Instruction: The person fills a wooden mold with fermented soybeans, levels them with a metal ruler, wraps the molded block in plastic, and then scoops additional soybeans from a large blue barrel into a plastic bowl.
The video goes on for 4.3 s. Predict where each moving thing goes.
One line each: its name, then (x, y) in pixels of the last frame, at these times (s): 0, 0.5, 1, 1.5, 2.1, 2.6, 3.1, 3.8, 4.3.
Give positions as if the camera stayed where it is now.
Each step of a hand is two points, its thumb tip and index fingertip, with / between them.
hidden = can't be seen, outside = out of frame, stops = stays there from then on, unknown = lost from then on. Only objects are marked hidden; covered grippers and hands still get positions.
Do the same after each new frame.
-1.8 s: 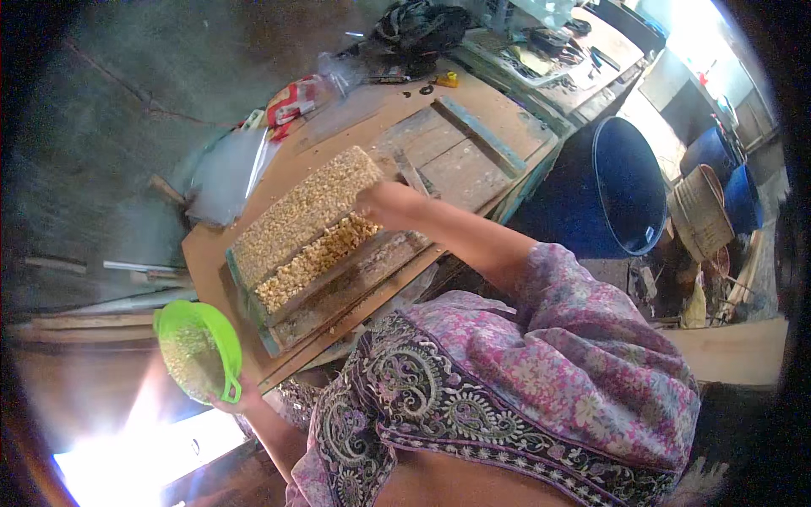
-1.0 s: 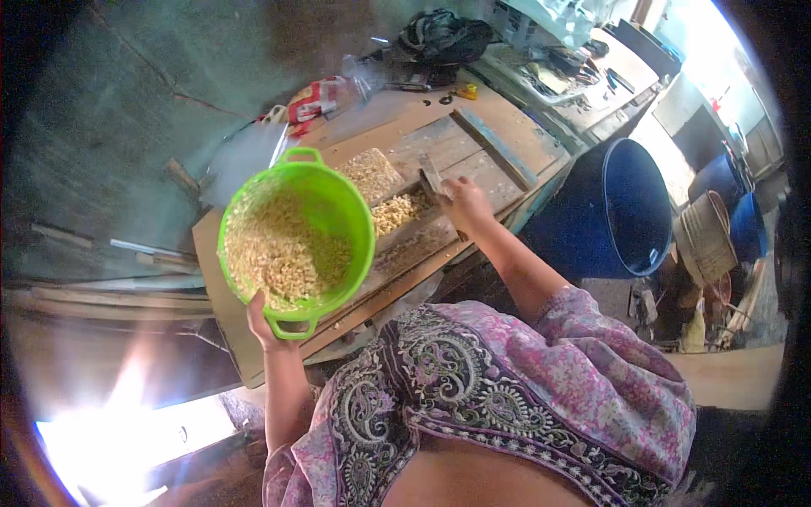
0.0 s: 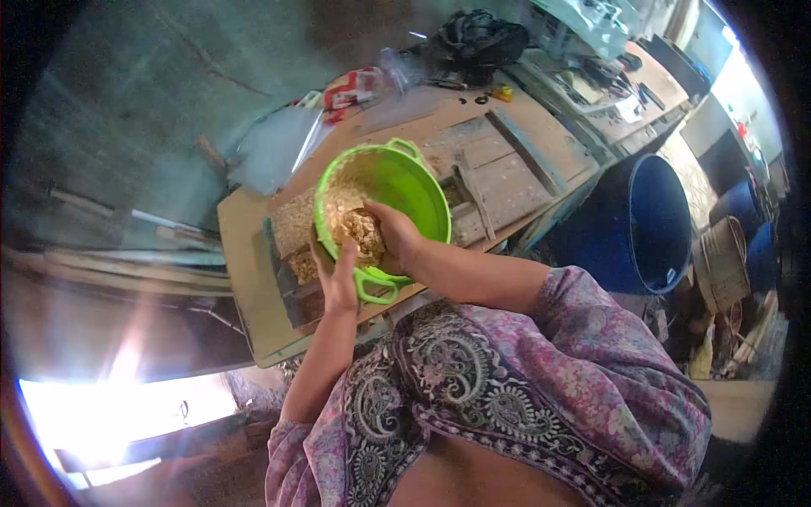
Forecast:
green plastic colander bowl: (381, 215) (358, 237) (358, 245) (364, 241) (374, 239) (354, 250) (345, 254) stops
left hand: (349, 237)/(316, 224) (315, 265)/(314, 250) (312, 277)/(318, 258) (328, 274)/(313, 257) (326, 269)/(326, 254) (308, 281)/(309, 264) (302, 288)/(310, 273) stops
right hand: (369, 198)/(345, 211) (427, 138)/(412, 145) (431, 187)/(428, 185) (376, 200)/(369, 196) (340, 287)/(333, 271) (420, 184)/(412, 181) (430, 206)/(423, 199) (446, 207)/(436, 202) (455, 191)/(442, 188)

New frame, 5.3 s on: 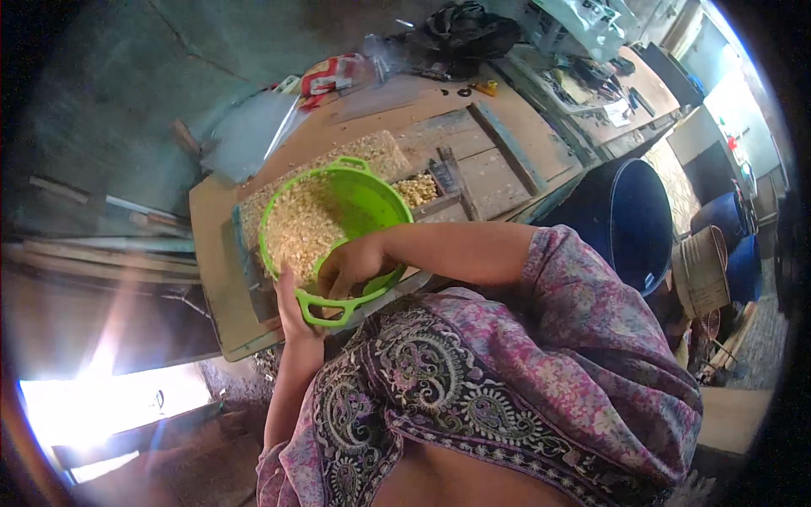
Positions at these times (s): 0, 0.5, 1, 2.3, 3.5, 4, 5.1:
green plastic colander bowl: (336, 237) (326, 242) (325, 243) (308, 206) (303, 114) stops
flat wooden leveling stick: (461, 188) (461, 188) (461, 188) (461, 188) (431, 223) (441, 222) (273, 302)
left hand: (287, 266)/(300, 252) (275, 272)/(290, 254) (273, 275)/(288, 258) (240, 227)/(267, 206) (264, 182)/(234, 169) (281, 272)/(237, 257) (276, 273)/(249, 257)
right hand: (331, 307)/(327, 308) (427, 190)/(421, 188) (418, 187)/(407, 182) (426, 137)/(423, 121) (442, 243)/(446, 237) (458, 239)/(460, 237) (312, 308)/(321, 302)

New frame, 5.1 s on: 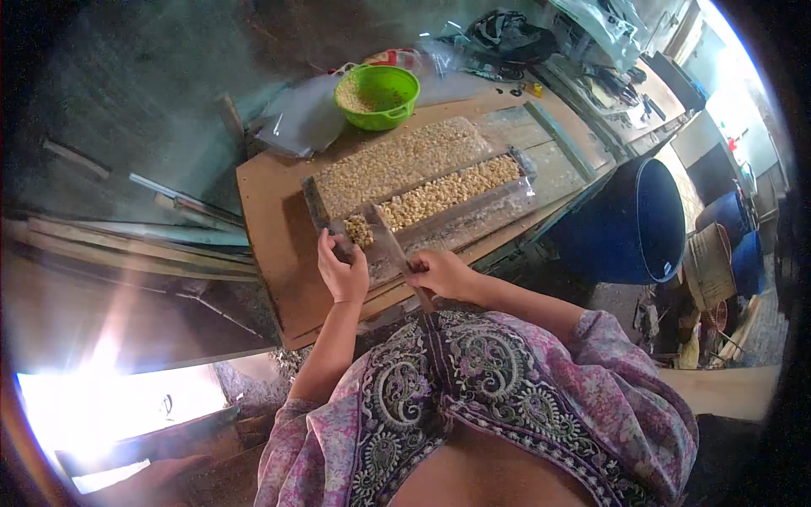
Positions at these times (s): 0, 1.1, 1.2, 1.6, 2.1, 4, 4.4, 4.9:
flat wooden leveling stick: (399, 257) (556, 139) stops
left hand: (355, 247)/(324, 229) (392, 240)/(357, 223) (397, 242)/(361, 222) (365, 250)/(334, 232) (365, 251)/(339, 230) (353, 257)/(355, 245) (344, 252)/(342, 248) (345, 249)/(344, 246)
right hand: (406, 279)/(411, 274) (533, 182)/(523, 160) (526, 188)/(512, 163) (525, 191)/(519, 152) (522, 194)/(505, 164) (522, 196)/(511, 177) (515, 183)/(510, 175) (511, 179)/(506, 176)

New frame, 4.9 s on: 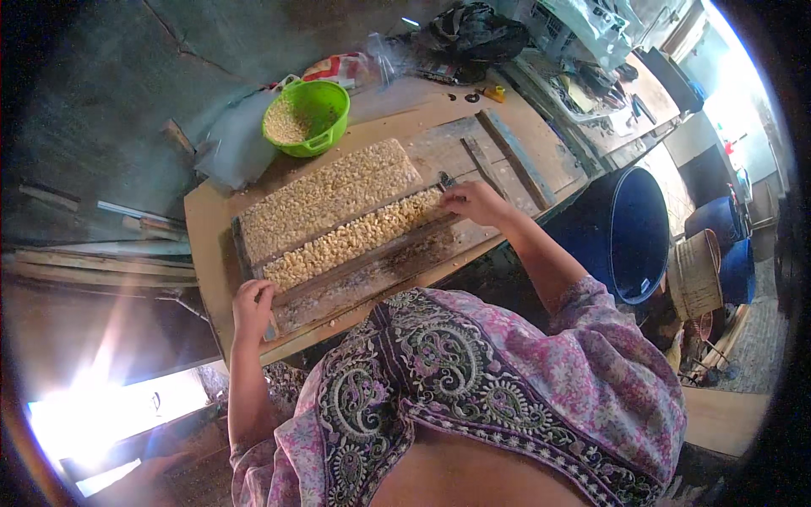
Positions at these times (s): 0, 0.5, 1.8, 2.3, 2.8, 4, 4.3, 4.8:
clear plastic wrapping sheet: (364, 255) (359, 246) (367, 235) (376, 230) (374, 230) (353, 241) (354, 240) (371, 226)
left hand: (270, 289)/(271, 285) (268, 276)/(265, 275) (291, 270)/(288, 250) (313, 260)/(313, 245) (309, 261)/(313, 254) (266, 281)/(269, 275) (266, 287)/(270, 282) (358, 249)/(355, 215)
right hand: (447, 208)/(443, 202) (443, 198)/(443, 185) (453, 194)/(445, 182) (443, 189)/(429, 179) (452, 198)/(444, 191) (452, 208)/(444, 200) stops

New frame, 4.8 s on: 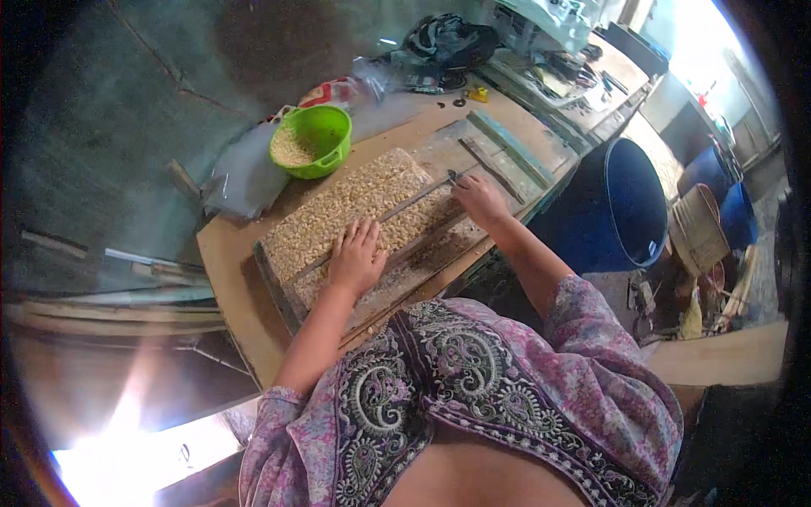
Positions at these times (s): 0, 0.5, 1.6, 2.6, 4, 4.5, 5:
left hand: (383, 254)/(375, 222) (374, 254)/(373, 229) (358, 268)/(355, 247) (384, 266)/(380, 239) (338, 310)/(319, 287) stops
right hand: (463, 201)/(457, 194) (468, 204)/(464, 199) (561, 150)/(562, 154) (402, 218)/(406, 215) (357, 251)/(359, 246) (339, 265)/(343, 260) (331, 273)/(332, 269)

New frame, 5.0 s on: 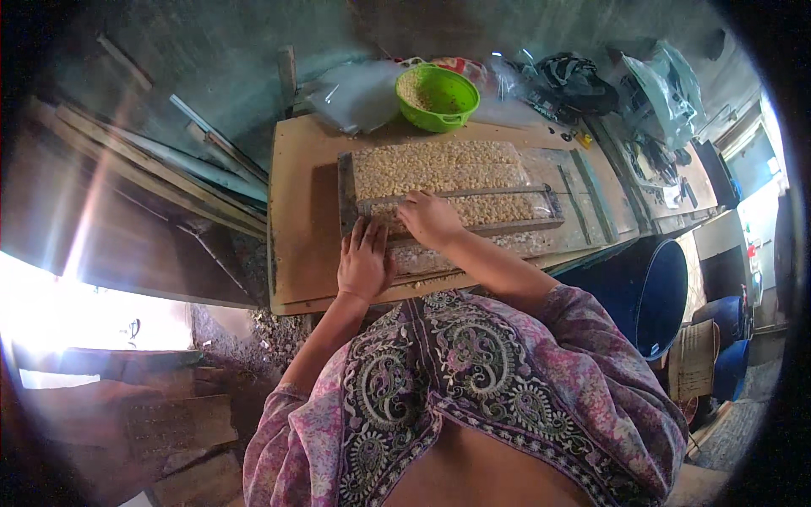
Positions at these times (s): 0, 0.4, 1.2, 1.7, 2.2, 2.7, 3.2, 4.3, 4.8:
left hand: (389, 257)/(381, 226) (391, 256)/(379, 222) (456, 223)/(452, 188) (516, 215)/(523, 197) (512, 215)/(524, 207) (523, 224)/(530, 205) (488, 224)/(495, 197) (501, 230)/(501, 195) (498, 234)/(500, 194)
right hand: (406, 216)/(408, 214) (391, 213)/(393, 211) (562, 194)/(559, 194) (556, 206)/(556, 207) (544, 209)/(546, 212) (560, 206)/(559, 206) (531, 213)/(532, 212) (631, 211)/(631, 215) (623, 220)/(623, 221)

